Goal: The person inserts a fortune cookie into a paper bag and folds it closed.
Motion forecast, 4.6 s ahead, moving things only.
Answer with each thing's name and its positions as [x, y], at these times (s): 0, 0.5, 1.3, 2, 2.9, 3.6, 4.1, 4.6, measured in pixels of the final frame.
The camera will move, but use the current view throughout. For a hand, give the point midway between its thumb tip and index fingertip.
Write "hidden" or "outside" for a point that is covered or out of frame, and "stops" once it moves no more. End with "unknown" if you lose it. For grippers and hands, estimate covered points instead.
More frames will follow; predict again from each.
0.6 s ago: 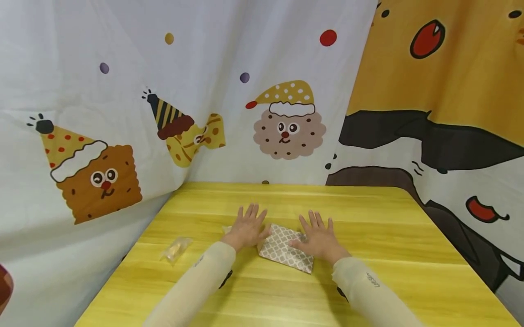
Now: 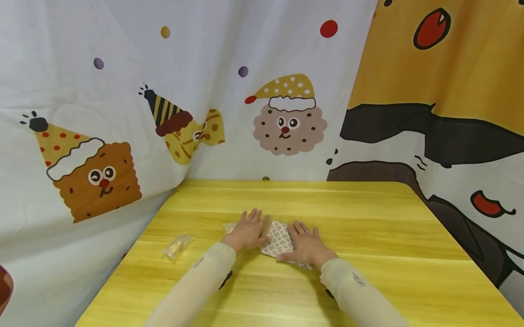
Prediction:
left hand: [271, 229] [272, 242] [269, 243] [278, 236] [272, 245] [272, 244] [274, 243] [273, 233]
right hand: [284, 242] [293, 248] [293, 248] [293, 249] [285, 248] stops

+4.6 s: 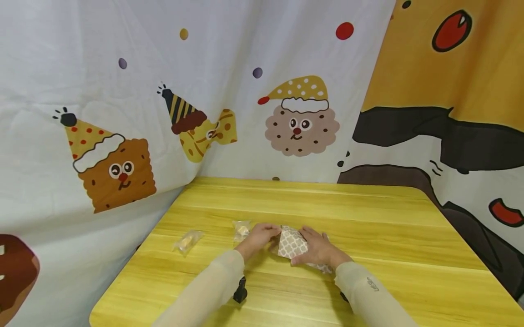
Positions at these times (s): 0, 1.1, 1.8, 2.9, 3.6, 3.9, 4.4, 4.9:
fortune cookie in clear wrapper: [243, 231] [243, 231] [243, 231] [249, 229] [265, 234] [271, 241] stops
left hand: [282, 232] [244, 212] [233, 217] [245, 232] [259, 236] [266, 242] [265, 233] [267, 240]

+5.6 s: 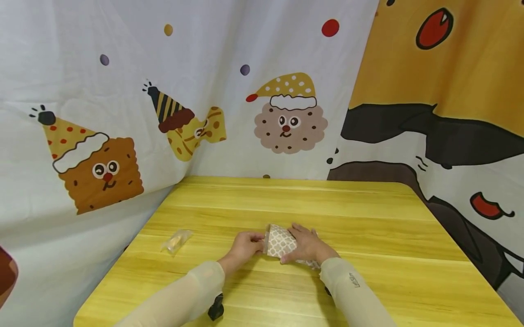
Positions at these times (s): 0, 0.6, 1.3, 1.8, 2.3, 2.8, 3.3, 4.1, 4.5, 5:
fortune cookie in clear wrapper: [176, 242] [176, 242] [176, 242] [176, 242] [176, 242] [178, 240] [184, 235] [245, 231] [255, 235] [263, 235]
left hand: [266, 243] [267, 244] [230, 228] [187, 222] [169, 233] [173, 241] [179, 239] [240, 232] [250, 234] [265, 234]

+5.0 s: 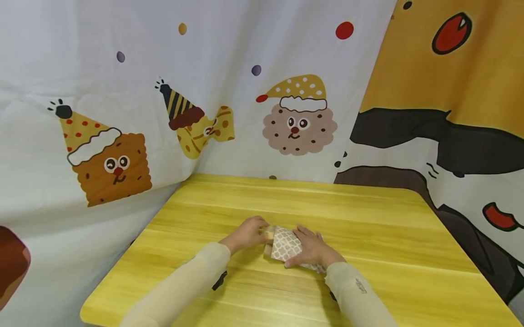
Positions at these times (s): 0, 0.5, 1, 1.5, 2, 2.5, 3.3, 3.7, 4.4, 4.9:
patterned paper bag: [295, 249] [295, 249] [295, 249] [296, 249] [296, 249] [297, 246] [295, 205] [292, 224] [294, 228] [295, 229]
left hand: [270, 234] [265, 230] [270, 236] [274, 239] [276, 242] [265, 237] [287, 204] [287, 221] [282, 218] [284, 215]

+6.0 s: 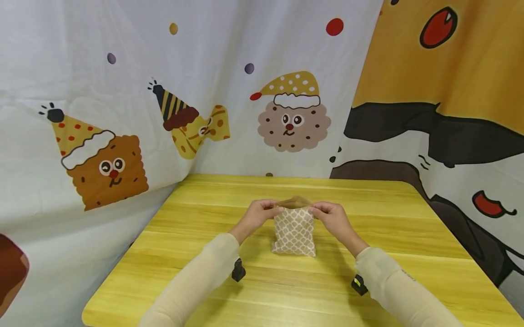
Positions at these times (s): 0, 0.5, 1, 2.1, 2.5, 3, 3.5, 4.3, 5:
patterned paper bag: [294, 228] [295, 230] [292, 232] [292, 235] [292, 237] [292, 240] [299, 240] [295, 241] [281, 237]
left hand: [284, 208] [283, 209] [285, 210] [289, 209] [294, 214] [291, 216] [269, 213] [293, 215] [276, 213]
right hand: [311, 210] [310, 211] [309, 211] [297, 214] [295, 214] [294, 215] [303, 215] [296, 215] [318, 214]

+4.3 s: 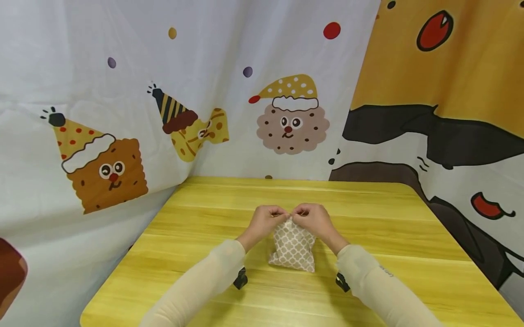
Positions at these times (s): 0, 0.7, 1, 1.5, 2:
patterned paper bag: [293, 243] [280, 239] [290, 241] stops
left hand: [291, 217] [275, 215] [289, 219] [282, 220] [279, 221]
right hand: [295, 217] [316, 215] [299, 219] [305, 219] [310, 219]

